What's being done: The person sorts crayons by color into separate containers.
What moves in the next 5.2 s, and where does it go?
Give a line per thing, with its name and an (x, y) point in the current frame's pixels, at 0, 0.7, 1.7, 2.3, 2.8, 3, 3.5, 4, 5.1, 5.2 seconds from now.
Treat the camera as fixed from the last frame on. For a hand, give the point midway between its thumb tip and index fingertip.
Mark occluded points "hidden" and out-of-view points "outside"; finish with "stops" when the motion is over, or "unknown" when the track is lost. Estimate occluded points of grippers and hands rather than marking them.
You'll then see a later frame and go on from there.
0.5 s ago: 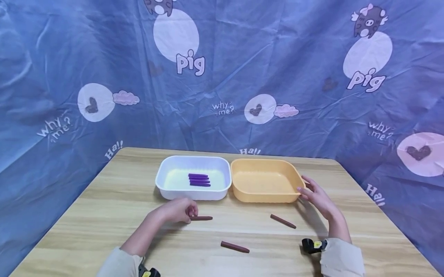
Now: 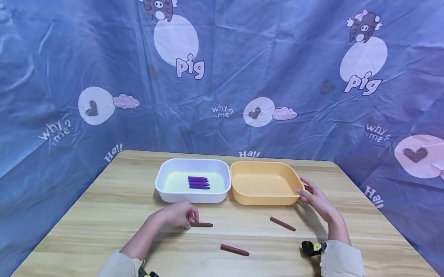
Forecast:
brown crayon: (201, 225) (201, 217) (218, 189) (231, 176) (242, 172) (246, 170) (251, 169) (252, 173) (252, 181) (252, 181)
left hand: (196, 228) (197, 222) (216, 193) (230, 179) (240, 175) (244, 172) (249, 170) (251, 174) (256, 178) (256, 183)

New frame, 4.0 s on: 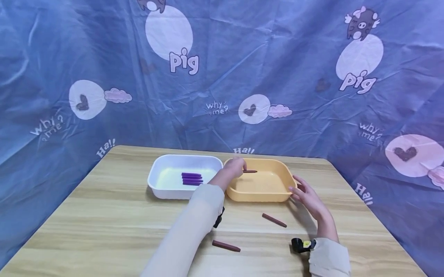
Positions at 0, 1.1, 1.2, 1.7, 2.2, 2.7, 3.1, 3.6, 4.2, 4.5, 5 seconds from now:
brown crayon: (248, 172) (248, 181) stops
brown crayon: (226, 246) (226, 246) (226, 246) (226, 246) (226, 246) (228, 247) (229, 247) (227, 245) (229, 227) (231, 221) (237, 209)
left hand: (247, 173) (252, 178) (252, 183) (240, 215) (228, 247) (224, 251) (223, 249) (223, 247) (226, 232) (228, 224) (235, 211)

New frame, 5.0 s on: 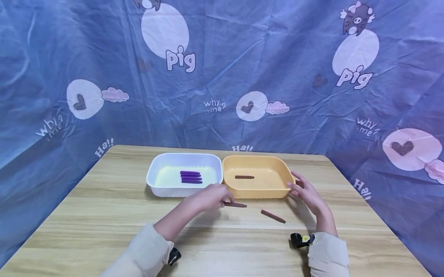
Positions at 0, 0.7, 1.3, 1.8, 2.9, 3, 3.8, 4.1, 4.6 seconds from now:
brown crayon: (234, 205) (244, 184) (249, 174) (249, 175) (248, 178) stops
left hand: (232, 206) (242, 187) (248, 175) (248, 177) (244, 180) (243, 179) (270, 194) (277, 211) (271, 218)

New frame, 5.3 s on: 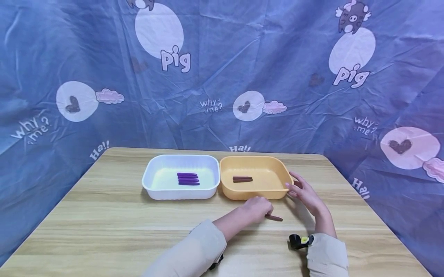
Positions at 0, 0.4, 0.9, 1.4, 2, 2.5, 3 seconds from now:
brown crayon: (271, 217) (270, 213) (271, 207) (271, 192) (252, 174) (247, 178) (245, 182)
left hand: (269, 218) (268, 216) (270, 209) (269, 193) (253, 178) (245, 182) (241, 184)

